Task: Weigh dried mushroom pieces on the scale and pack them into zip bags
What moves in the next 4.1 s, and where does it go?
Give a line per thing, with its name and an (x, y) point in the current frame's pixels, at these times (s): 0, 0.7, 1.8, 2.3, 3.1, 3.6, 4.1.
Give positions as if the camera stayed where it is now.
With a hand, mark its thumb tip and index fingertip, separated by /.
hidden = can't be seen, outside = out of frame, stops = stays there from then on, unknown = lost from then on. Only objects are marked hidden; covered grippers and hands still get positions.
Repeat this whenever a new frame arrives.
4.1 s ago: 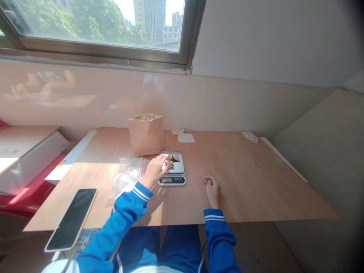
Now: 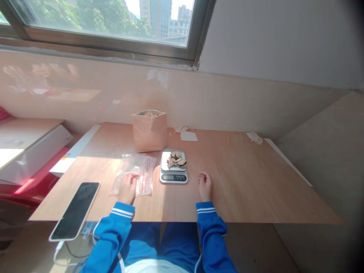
brown paper pouch: (150, 132) (150, 132) (152, 136) (153, 138) (155, 141) (157, 139) (150, 131)
dark-rimmed dried mushroom slices: (181, 162) (181, 162) (208, 173) stops
handful of brown dried mushroom pieces: hidden hidden hidden hidden (153, 136) (151, 130) (147, 118)
left hand: (134, 178)/(138, 177) (136, 179)/(139, 178) (145, 125)/(144, 129) unknown
right hand: (202, 174)/(198, 173) (199, 175)/(195, 175) (205, 172)/(208, 168) stops

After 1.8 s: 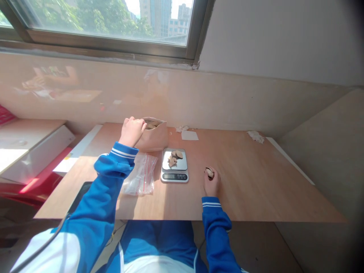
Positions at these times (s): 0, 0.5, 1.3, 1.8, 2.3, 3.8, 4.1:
handful of brown dried mushroom pieces: hidden hidden (154, 135) (153, 129) (148, 118) (186, 168) (180, 161)
right hand: (206, 171)/(209, 167) (206, 172)/(209, 168) (206, 171)/(208, 168) (205, 171)/(207, 168) (206, 171)/(209, 167) (187, 168)/(192, 170) (182, 157)/(188, 158)

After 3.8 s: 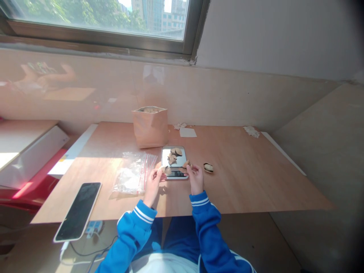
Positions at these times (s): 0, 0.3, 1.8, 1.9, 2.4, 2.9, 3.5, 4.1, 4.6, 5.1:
clear zip bag with red seal: hidden hidden (138, 172) (139, 172) (158, 178) (146, 166) (153, 164) (159, 162) (157, 164) (157, 166)
handful of brown dried mushroom pieces: (185, 165) (179, 158) (179, 161) (179, 161) (179, 161) (179, 161) (182, 161) (164, 163) (161, 167) (160, 170)
pale triangular dried mushroom slice: (163, 170) (158, 174) (202, 164) stops
left hand: (163, 169)/(164, 173) (158, 172)/(161, 172) (145, 177)/(139, 178) (144, 177)/(140, 179) (160, 178)/(159, 181) (149, 158)/(149, 164) (152, 157)/(153, 161) (158, 163)/(158, 156) (152, 161)/(153, 168) (153, 162)/(153, 169)
right hand: (187, 165)/(191, 166) (182, 154)/(188, 155) (205, 168)/(208, 166) (206, 171)/(207, 169) (164, 177)/(162, 178) (182, 162)/(182, 159) (182, 162)/(186, 162) (164, 163)/(163, 163) (171, 164)/(169, 157) (173, 161)/(175, 158)

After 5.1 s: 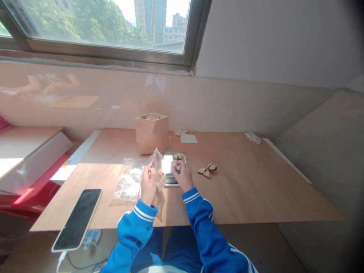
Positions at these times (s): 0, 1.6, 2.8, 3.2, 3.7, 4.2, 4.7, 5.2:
clear zip bag with red seal: (158, 173) (162, 173) (163, 179) (172, 184) (173, 186) stops
dried mushroom slices: (179, 157) (167, 166) hidden hidden hidden hidden hidden hidden
left hand: (154, 168)/(154, 175) (158, 172)/(159, 166) (155, 177)/(159, 170) (156, 174)/(153, 169) (161, 175)/(159, 175) stops
right hand: (174, 167)/(175, 165) (171, 164)/(172, 165) (164, 183)/(165, 170) (185, 179)/(175, 180) (188, 177)/(187, 178) (193, 178)/(190, 178) stops

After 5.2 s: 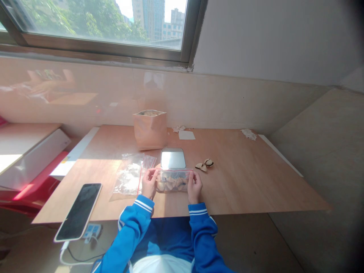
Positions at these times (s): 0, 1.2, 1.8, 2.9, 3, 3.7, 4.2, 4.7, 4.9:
left hand: (158, 171)/(158, 171) (163, 173)/(162, 173) (162, 174)/(161, 173) (164, 175)/(163, 175) (164, 175)/(163, 175) (166, 177)/(165, 176) (168, 178)/(167, 177) stops
right hand: (192, 173)/(188, 174) (185, 173)/(184, 174) (183, 174)/(183, 174) (183, 175)/(183, 176) (183, 175)/(183, 176) (179, 176)/(178, 176) (178, 177)/(177, 176) (177, 176)/(176, 179) (175, 177)/(174, 177)

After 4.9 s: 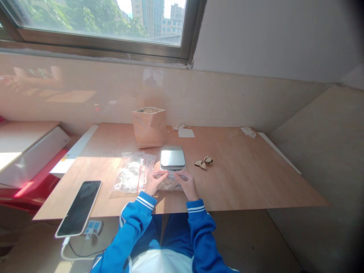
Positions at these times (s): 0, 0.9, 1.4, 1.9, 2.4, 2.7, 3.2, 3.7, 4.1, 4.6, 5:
clear zip bag with red seal: (171, 180) (171, 180) (173, 183) (208, 183) (214, 177) (214, 177) (214, 177) (214, 177) (215, 178) (210, 158) (209, 158)
dark-rimmed dried mushroom slices: (208, 160) (208, 160) (208, 160) (208, 160) (208, 158) (204, 157) (186, 149) (181, 153) stops
pale triangular dried mushroom slice: (201, 164) (201, 164) (201, 164) (201, 164) (200, 162) (200, 160) (181, 150) (172, 153) stops
left hand: (169, 175)/(168, 173) (166, 171)/(167, 173) (157, 167)/(163, 167) (162, 172)/(168, 179) (166, 176)/(169, 186) (166, 176)/(170, 186) (166, 177)/(170, 187) (166, 177)/(171, 188) (165, 177)/(171, 188) (165, 176)/(170, 187) (156, 155)/(160, 151)
right hand: (174, 174)/(173, 175) (180, 172)/(176, 173) (192, 170)/(184, 175) (223, 170)/(218, 176) (196, 163)/(200, 154) (197, 161)/(198, 157) (180, 151)/(180, 148) (180, 152)/(177, 146) (206, 176)/(209, 169) (202, 157)/(204, 154) (211, 165)/(215, 161)

